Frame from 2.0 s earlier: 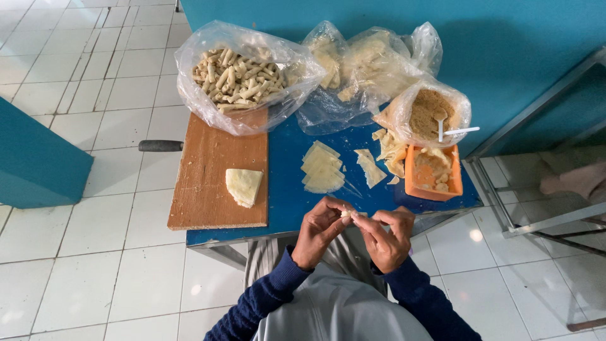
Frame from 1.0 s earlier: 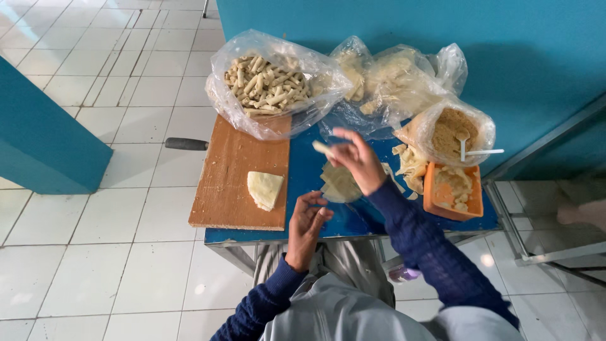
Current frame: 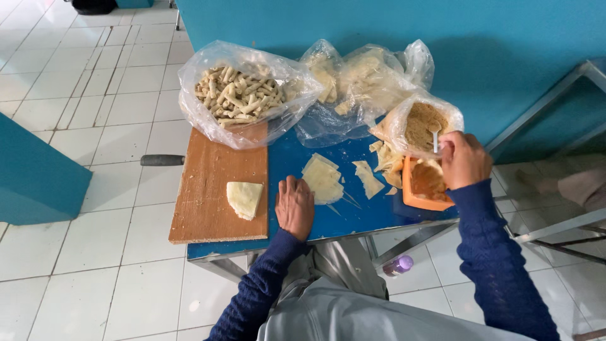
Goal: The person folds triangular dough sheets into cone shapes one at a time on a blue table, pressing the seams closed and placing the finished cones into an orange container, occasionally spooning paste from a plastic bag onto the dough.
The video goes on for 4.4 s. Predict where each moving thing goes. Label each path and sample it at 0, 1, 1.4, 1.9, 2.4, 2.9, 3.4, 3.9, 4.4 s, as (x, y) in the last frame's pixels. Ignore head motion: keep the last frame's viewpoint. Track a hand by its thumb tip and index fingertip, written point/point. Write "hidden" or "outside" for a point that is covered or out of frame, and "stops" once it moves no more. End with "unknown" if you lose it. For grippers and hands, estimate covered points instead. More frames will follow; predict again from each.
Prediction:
white plastic spoon: (435, 139) (437, 144) (435, 143) (402, 159) (344, 188) (347, 191) (437, 136) (430, 143) (430, 143)
left hand: (312, 194)/(303, 188) (309, 198)/(309, 186) (309, 198)/(309, 185) (309, 196)/(308, 183) (311, 194)/(306, 180) (316, 193)/(310, 179) (318, 203)/(318, 185) (318, 200)/(316, 185) (322, 207)/(318, 189)
right hand: (444, 143)/(444, 138) (451, 148)/(446, 141) (451, 145)/(447, 142) (425, 165)/(416, 161) (368, 188)/(361, 184) (370, 194)/(366, 189) (449, 141)/(451, 130) (347, 197)/(345, 191) (342, 197)/(335, 185)

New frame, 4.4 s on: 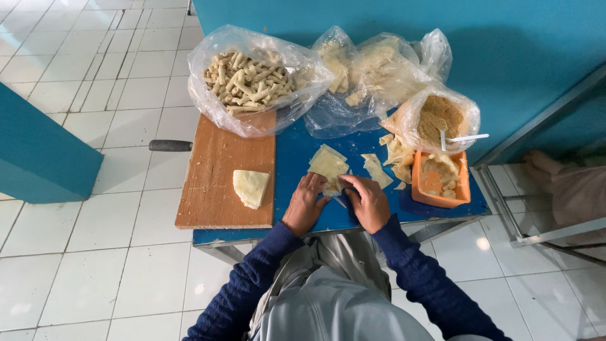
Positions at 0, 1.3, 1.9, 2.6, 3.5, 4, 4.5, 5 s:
left hand: (328, 199)/(324, 181) (321, 188)/(326, 182) (325, 185)/(324, 180) (321, 198)/(321, 188) (334, 214)/(337, 195) (332, 215)/(335, 198) (328, 214)/(332, 198) (320, 205)/(320, 191)
right hand: (349, 190)/(342, 177) (336, 186)/(333, 180) (331, 186)/(331, 178) (341, 193)/(334, 183) (335, 171)/(327, 152) (435, 126)/(435, 123) (462, 148)/(461, 140) (454, 155)/(452, 146)

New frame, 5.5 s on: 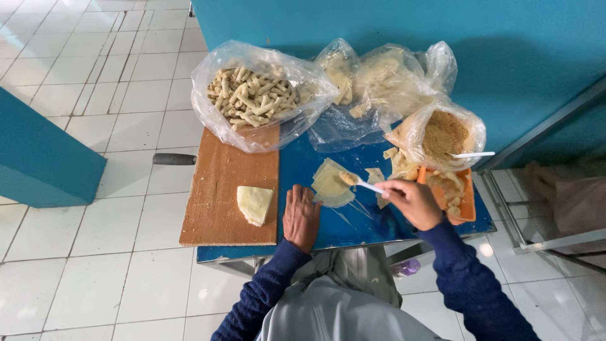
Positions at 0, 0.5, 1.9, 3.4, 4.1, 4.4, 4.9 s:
white plastic spoon: (364, 184) (347, 195) (451, 153) stops
left hand: (319, 204)/(311, 198) (318, 198)/(314, 199) (331, 212)/(327, 192) (328, 192)/(328, 191) (328, 189)/(327, 188) (326, 186)/(325, 187) (319, 204)/(322, 188)
right hand: (384, 193)/(378, 186) (372, 202)/(362, 193) (352, 193)/(354, 190) (342, 188)/(346, 185) (334, 191)/(334, 185) (335, 188)/(333, 182) (346, 187)/(329, 171)

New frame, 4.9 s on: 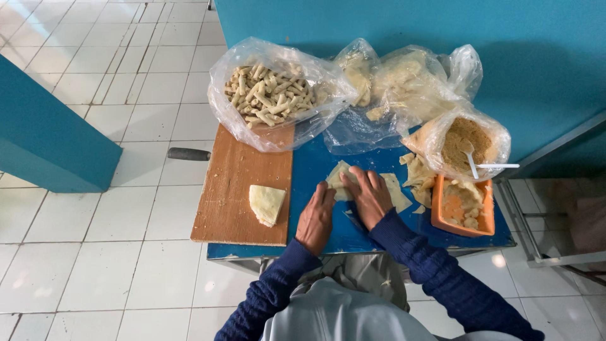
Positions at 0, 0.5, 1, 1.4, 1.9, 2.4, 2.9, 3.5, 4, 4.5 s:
white plastic spoon: (472, 162) (472, 162) (468, 157) (465, 154) (463, 156) (465, 155) (364, 204) (356, 222) (462, 165) (463, 165)
thin dough wrapper: hidden hidden (347, 180) (347, 180) (364, 186) (345, 207) stops
small stack of dough sheets: (340, 177) (340, 177) (340, 177) (340, 177) (370, 189) (348, 207) (346, 202) stops
left hand: (329, 206)/(334, 190) (332, 208)/(338, 192) (335, 187)/(326, 179) (331, 176)/(328, 172) (356, 183)/(349, 183) (329, 204)/(325, 203) (327, 218)/(320, 197) (328, 215)/(323, 199) (334, 224)/(333, 203) (335, 226)/(335, 208)
right hand: (358, 190)/(342, 173) (341, 177)/(333, 161) (410, 105)/(404, 92) (468, 164)/(476, 164) (473, 167)/(471, 159) (482, 171)/(482, 162) (385, 213)/(378, 206) (381, 237)/(369, 226) (479, 191)/(481, 179) (364, 224)/(366, 216)

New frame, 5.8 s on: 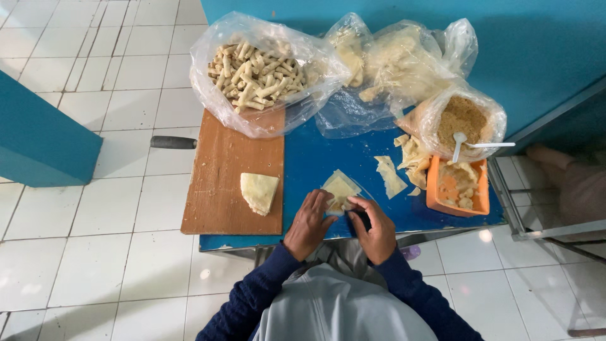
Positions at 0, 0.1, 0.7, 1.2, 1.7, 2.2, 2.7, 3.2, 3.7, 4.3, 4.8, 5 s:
left hand: (336, 219)/(332, 197) (335, 219)/(331, 197) (335, 221)/(333, 201) (329, 207)/(330, 203) (329, 199)/(331, 194) (332, 205)/(329, 196) (332, 199)/(330, 197) (332, 198)/(331, 197) stops
right hand: (352, 212)/(352, 197) (351, 214)/(351, 197) (349, 213)/(346, 205) (345, 198)/(345, 196) (341, 204)/(342, 200) (341, 198)/(341, 195) (341, 198)/(340, 194) (345, 197)/(342, 192) (354, 197)/(356, 194) (353, 195)/(358, 193) (350, 196)/(342, 190) (340, 200)/(342, 194)

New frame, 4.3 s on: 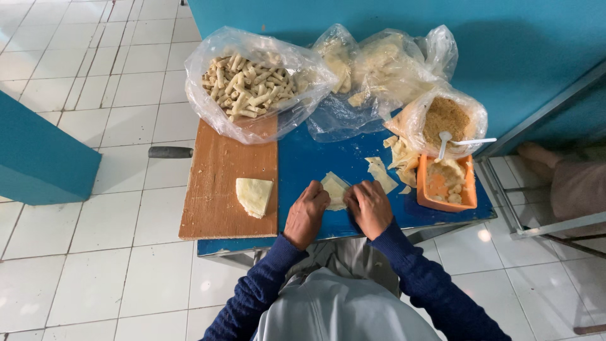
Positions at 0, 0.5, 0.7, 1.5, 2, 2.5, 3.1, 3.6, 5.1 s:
thin dough wrapper: (335, 192) (333, 192) (332, 194) (330, 194) (333, 195) (335, 180) (338, 176) (355, 212) (351, 211)
left hand: (324, 202)/(325, 201) (324, 202)/(323, 202) (324, 199)/(325, 199) (327, 200)/(325, 194) (324, 205)/(324, 192) (332, 218)/(333, 200) (328, 213)/(330, 197) (344, 208)/(347, 204) (349, 216)/(348, 210)
right hand: (347, 198)/(353, 196) (345, 199)/(337, 193) (335, 203)/(337, 197) (335, 198)/(336, 194) (344, 203)/(338, 192) (345, 185)/(332, 170) (342, 180)/(340, 163) (372, 211)/(374, 193) (363, 219)/(358, 209)

